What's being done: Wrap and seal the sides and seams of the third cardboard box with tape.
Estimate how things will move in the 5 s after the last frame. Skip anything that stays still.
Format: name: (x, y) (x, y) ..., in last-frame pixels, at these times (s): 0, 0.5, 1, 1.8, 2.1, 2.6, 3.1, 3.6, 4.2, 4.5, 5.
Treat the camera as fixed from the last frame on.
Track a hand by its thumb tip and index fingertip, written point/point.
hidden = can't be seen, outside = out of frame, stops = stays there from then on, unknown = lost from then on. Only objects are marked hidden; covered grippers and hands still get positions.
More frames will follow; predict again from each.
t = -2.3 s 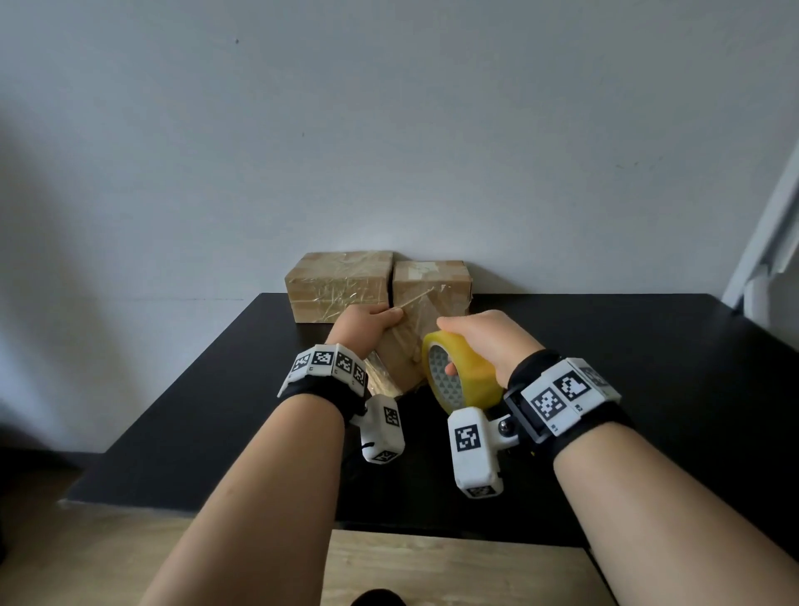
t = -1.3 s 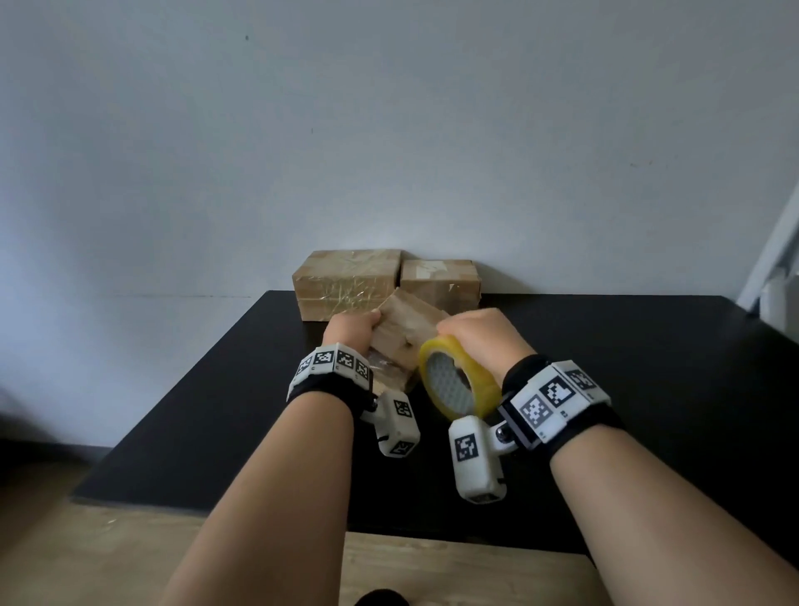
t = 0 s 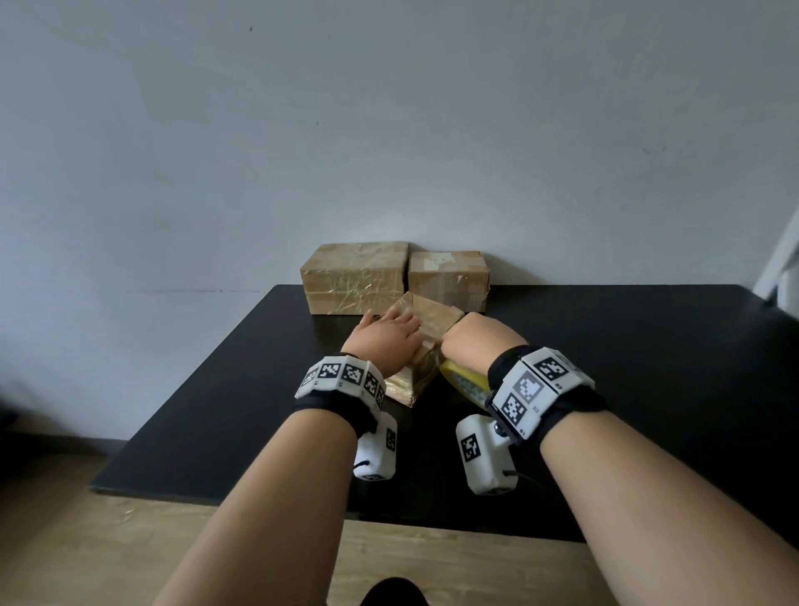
small taped cardboard box: (419, 340) (419, 340) (418, 340) (396, 329) (394, 328) stops
yellow roll of packing tape: (468, 381) (471, 382) (472, 370) (455, 370) (459, 362) (436, 370) (425, 360) (425, 362) (431, 362) (431, 326) (438, 351)
left hand: (406, 337)/(416, 319) (423, 337)/(422, 337) (431, 350)/(425, 315) (389, 312)/(394, 322) (384, 307)/(392, 319) (378, 309)/(380, 307) (371, 307)/(376, 287) (381, 310)/(386, 297) (386, 340)/(385, 296) (383, 318)/(389, 292) (376, 314)/(387, 292)
right hand: (447, 348)/(451, 349) (447, 348)/(455, 360) (450, 324)/(446, 334) (425, 319)/(421, 309) (430, 313)/(415, 310) (411, 320)/(401, 315) (409, 312)/(398, 308) (412, 313)/(401, 313) (413, 313)/(407, 309) (424, 275)/(417, 275) (423, 311)/(431, 328)

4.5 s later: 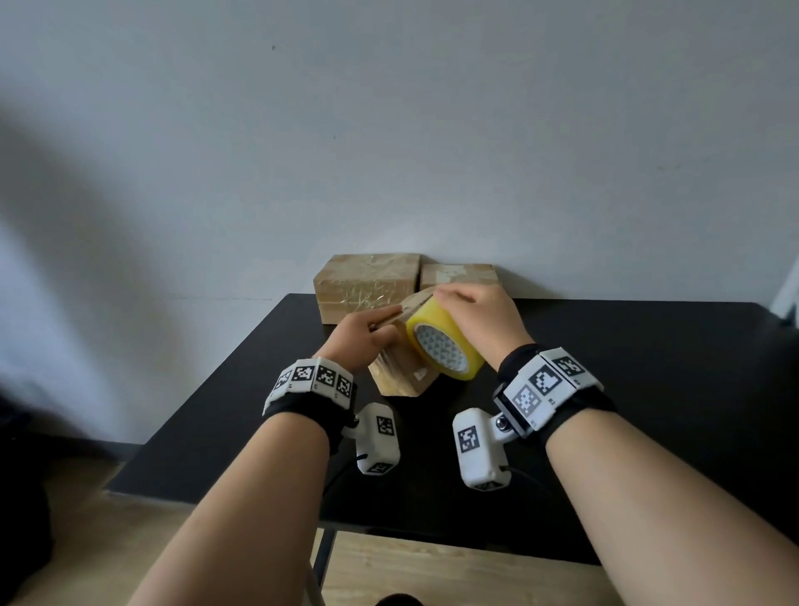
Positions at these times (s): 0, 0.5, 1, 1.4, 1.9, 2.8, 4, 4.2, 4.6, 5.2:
small taped cardboard box: (402, 346) (402, 343) (398, 338) (393, 345) (389, 347) (394, 347) (387, 362) (393, 347) (398, 339) (386, 335)
yellow roll of packing tape: (444, 340) (451, 365) (456, 370) (448, 386) (433, 382) (435, 382) (433, 343) (446, 372) (452, 394) (423, 387)
left hand: (396, 330)/(403, 305) (389, 326)/(400, 305) (367, 322)/(378, 307) (360, 332)/(369, 343) (359, 331)/(378, 316) (386, 349)/(398, 337) (394, 347)/(403, 332) (390, 340)/(398, 326) (383, 328)/(378, 346) (354, 322)/(361, 339)
right hand: (438, 289)/(431, 289) (437, 324)/(444, 341) (438, 327)/(431, 311) (427, 342)/(421, 351) (419, 341)/(424, 354) (414, 338)/(411, 352) (422, 293)/(438, 325) (425, 322)/(457, 345) (426, 355)/(456, 365) (404, 348)/(427, 361)

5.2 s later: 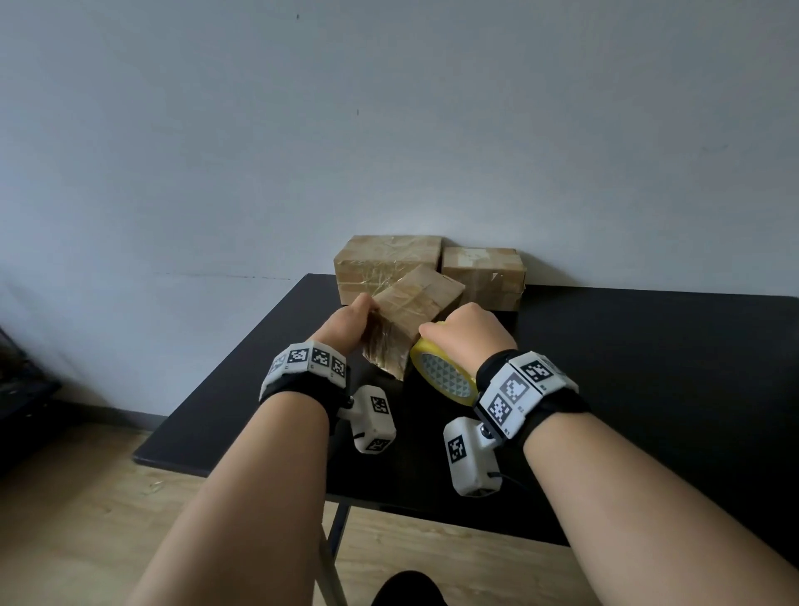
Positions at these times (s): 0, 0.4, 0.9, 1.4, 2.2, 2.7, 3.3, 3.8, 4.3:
small taped cardboard box: (408, 317) (411, 315) (402, 323) (406, 323) (411, 317) (420, 323) (430, 326) (422, 322) (417, 319)
yellow roll of packing tape: (446, 371) (452, 365) (446, 340) (457, 351) (454, 358) (468, 355) (474, 374) (454, 366) (462, 356)
left hand: (376, 303)/(383, 320) (384, 291)/(392, 293) (381, 295)/(381, 322) (381, 294)/(381, 322) (408, 301)/(395, 301) (420, 303)/(412, 308) (418, 299)/(408, 306) (428, 294)/(418, 293) (423, 304)/(419, 298)
right hand: (428, 331)/(451, 344) (430, 327)/(456, 341) (416, 302)/(445, 309) (423, 317)/(448, 320) (426, 320)/(451, 338) (434, 308)/(461, 340) (437, 341)/(469, 352) (424, 331)/(449, 331) (428, 334)/(462, 352)

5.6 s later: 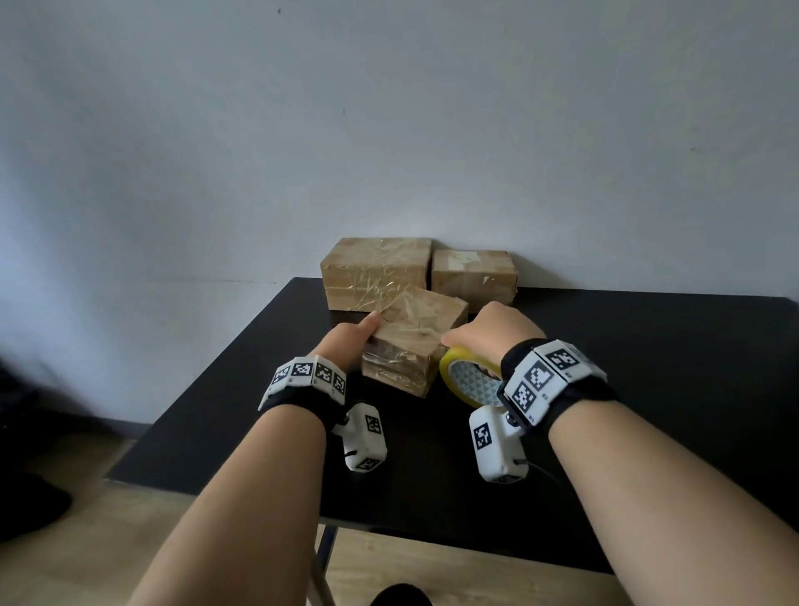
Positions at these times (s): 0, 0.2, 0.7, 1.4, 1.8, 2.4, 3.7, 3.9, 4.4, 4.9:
yellow roll of packing tape: (472, 376) (470, 374) (466, 372) (478, 379) (474, 380) (471, 379) (458, 340) (474, 364) (463, 380) (443, 371)
left hand: (378, 312)/(374, 346) (379, 310)/(377, 341) (416, 338)/(425, 323) (410, 350)/(427, 333) (385, 306)/(384, 286) (401, 323)/(404, 309) (410, 330)/(406, 316) (401, 322)/(400, 316) (388, 322)/(381, 337) (374, 309)/(398, 286)
right hand: (443, 340)/(467, 347) (441, 340)/(465, 345) (440, 339)/(463, 339) (448, 333)/(474, 340) (444, 331)/(466, 349) (443, 330)/(464, 347) (437, 287)/(469, 320) (441, 321)/(478, 340) (434, 332)/(476, 353) (415, 322)/(443, 337)

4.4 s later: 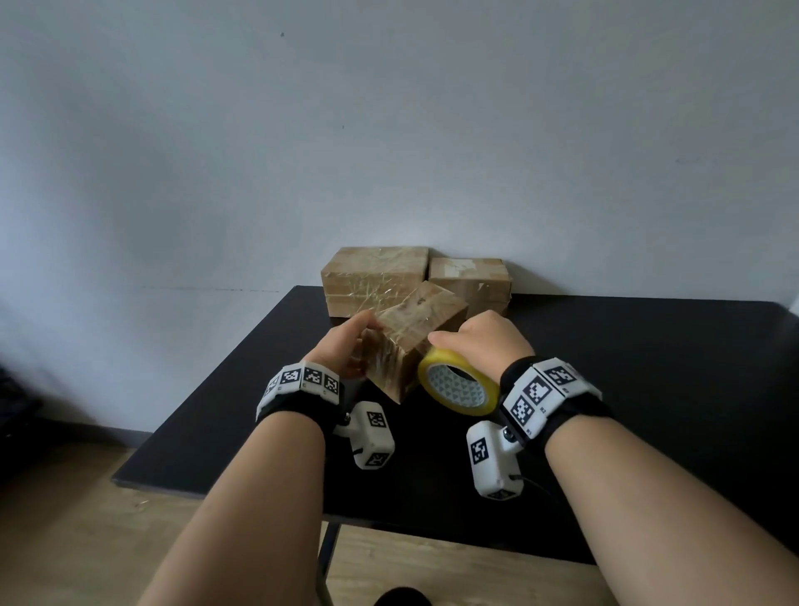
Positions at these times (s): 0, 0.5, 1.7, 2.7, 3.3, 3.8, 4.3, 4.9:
small taped cardboard box: (409, 335) (398, 336) (393, 336) (412, 344) (422, 343) (428, 345) (434, 341) (410, 344)
yellow roll of packing tape: (458, 381) (439, 373) (435, 347) (467, 381) (472, 381) (479, 359) (480, 381) (464, 335)
left hand: (386, 326)/(379, 341) (372, 314)/(395, 292) (388, 314)/(385, 307) (359, 325)/(368, 343) (421, 335)/(416, 308) (429, 370)/(415, 313) (432, 366)/(416, 318) (412, 326)/(418, 326)
right hand: (430, 336)/(470, 355) (412, 327)/(439, 341) (429, 311)/(458, 331) (445, 338)/(464, 348) (446, 339)/(467, 347) (452, 304)/(480, 329) (464, 337)/(480, 344) (456, 282)/(466, 315)

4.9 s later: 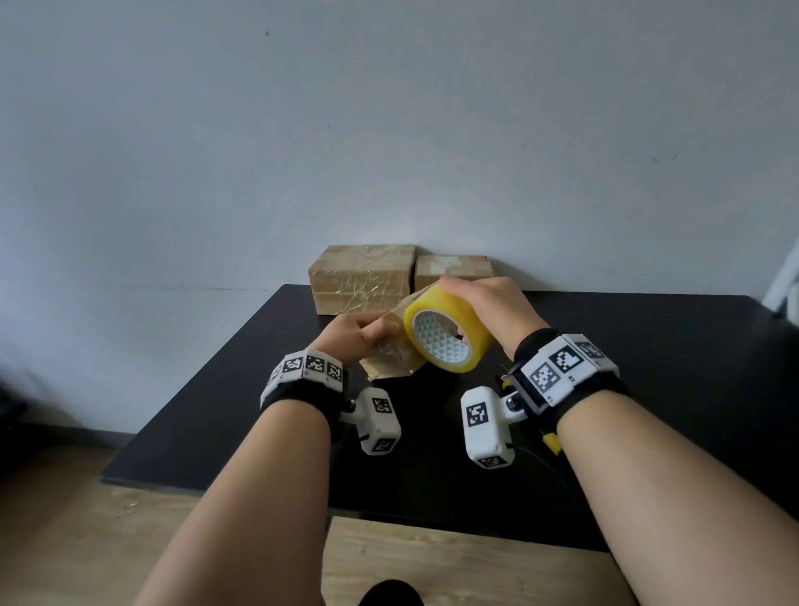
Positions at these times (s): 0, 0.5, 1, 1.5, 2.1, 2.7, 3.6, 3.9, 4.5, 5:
small taped cardboard box: (395, 340) (395, 325) (398, 322) (403, 333) (411, 328) (402, 347) (421, 339) (419, 336) (413, 344) (420, 346)
yellow roll of packing tape: (446, 330) (454, 355) (463, 369) (456, 375) (450, 381) (452, 340) (473, 385) (484, 391) (471, 383) (477, 380)
left hand: (397, 322)/(402, 322) (371, 304)/(378, 322) (358, 299)/(366, 316) (362, 312)/(365, 325) (400, 315)/(405, 303) (393, 314)/(407, 300) (416, 309)/(411, 304) (401, 303)/(400, 304) (398, 312)/(397, 303) (426, 343)/(411, 361)
right hand: (437, 278)/(448, 310) (437, 303)/(463, 329) (439, 322)/(472, 335) (433, 328)/(462, 344) (426, 336)/(448, 348) (439, 286)/(469, 321) (440, 330)/(476, 353) (457, 342)/(486, 359) (449, 346)/(469, 349) (456, 349)/(474, 347)

